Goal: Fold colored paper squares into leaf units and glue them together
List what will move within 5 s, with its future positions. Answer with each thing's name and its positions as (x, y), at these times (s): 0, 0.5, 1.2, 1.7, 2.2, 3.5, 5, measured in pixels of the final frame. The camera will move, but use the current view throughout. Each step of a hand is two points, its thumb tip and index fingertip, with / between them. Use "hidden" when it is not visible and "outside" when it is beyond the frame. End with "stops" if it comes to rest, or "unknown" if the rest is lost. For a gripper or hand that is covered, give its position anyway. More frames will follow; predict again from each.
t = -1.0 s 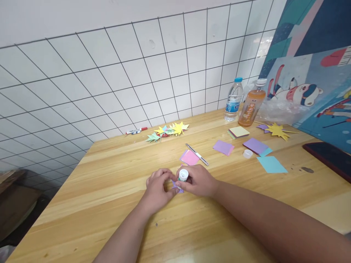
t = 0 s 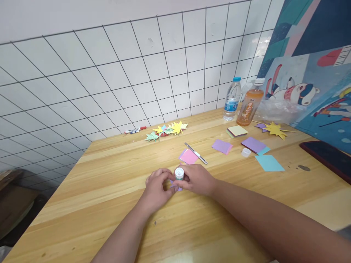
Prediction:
right hand: (174, 184)/(180, 179) (174, 183)/(178, 177) (174, 180)/(178, 174) (174, 178)/(177, 172) (175, 182)/(179, 177) (175, 183)/(180, 178) (175, 179)/(180, 175)

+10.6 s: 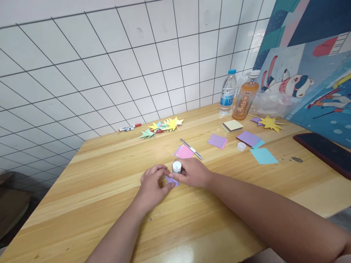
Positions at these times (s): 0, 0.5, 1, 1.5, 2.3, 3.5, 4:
green and white glue stick: (177, 169) (176, 170) (176, 170) (176, 169) (177, 169) (175, 155) (171, 154)
left hand: (173, 182)/(171, 176) (173, 183)/(170, 176) (173, 182)/(170, 176) (173, 183)/(171, 175) (173, 182)/(171, 176) (166, 177)/(171, 173) (169, 179)/(169, 173)
right hand: (171, 176)/(177, 173) (170, 175)/(178, 173) (170, 176)/(178, 174) (171, 175)/(175, 171) (172, 171)/(173, 163) (176, 163)/(171, 154) (173, 167)/(167, 155)

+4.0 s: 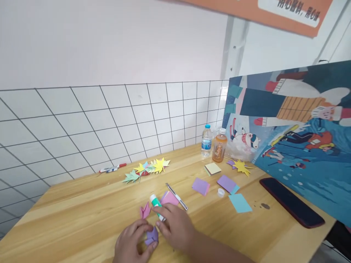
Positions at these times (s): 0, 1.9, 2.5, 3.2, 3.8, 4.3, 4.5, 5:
green and white glue stick: (157, 207) (158, 216) (157, 219) (163, 201) stops
folded purple paper unit: (152, 236) (147, 231) (147, 236) (125, 222) (134, 219) (130, 222) (137, 219) (141, 226)
folded pink paper unit: (145, 211) (145, 211) (145, 211) (145, 211) (157, 229) (159, 228) (160, 232) (161, 220)
left hand: (152, 241)/(153, 232) (144, 226)/(146, 220) (143, 243)/(142, 234) (123, 224)/(122, 217) (135, 225)/(132, 210) (129, 225)/(129, 216) (136, 228)/(136, 215) (142, 228)/(140, 221)

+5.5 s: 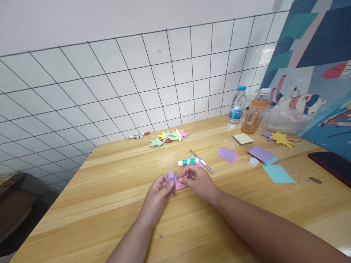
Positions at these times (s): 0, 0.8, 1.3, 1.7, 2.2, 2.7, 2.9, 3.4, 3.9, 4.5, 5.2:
folded purple paper unit: (172, 177) (175, 179) (174, 177) (175, 178) (174, 179) (174, 179) (173, 178) (173, 179) (172, 178) (171, 176) (179, 186)
left hand: (175, 182)/(175, 179) (180, 184)/(181, 180) (180, 183)/(181, 178) (182, 185)/(183, 180) (180, 185)/(179, 179) (179, 184)/(180, 179) (177, 182)/(178, 178) (180, 184)/(181, 182) (177, 182)/(179, 182) (176, 182)/(178, 184) (183, 190)/(187, 193)
right hand: (178, 180)/(183, 177) (180, 180)/(182, 171) (181, 178)/(183, 171) (180, 179)/(183, 172) (179, 179)/(179, 177) (180, 178)/(182, 181) (178, 179)/(179, 179) (178, 180)/(181, 183) (179, 180)/(179, 178) (180, 176)/(179, 173) (176, 186)/(179, 185)

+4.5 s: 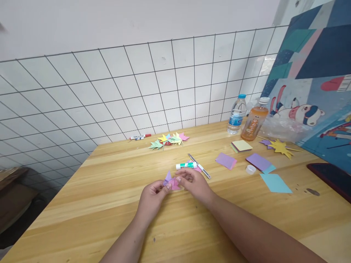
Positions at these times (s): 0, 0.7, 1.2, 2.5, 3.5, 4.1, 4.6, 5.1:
folded purple paper unit: (168, 179) (176, 190) (173, 183) (174, 184) (170, 185) stops
folded pink paper unit: (175, 184) (179, 188) hidden (167, 178) (170, 192) stops
left hand: (172, 185)/(174, 188) (179, 193)/(183, 197) (176, 188)/(177, 192) (170, 182)/(172, 181) (174, 185)/(172, 183) stops
right hand: (177, 179)/(176, 177) (172, 189)/(175, 189) (175, 187)/(175, 182) (178, 176)/(175, 180) (177, 185)/(175, 177) stops

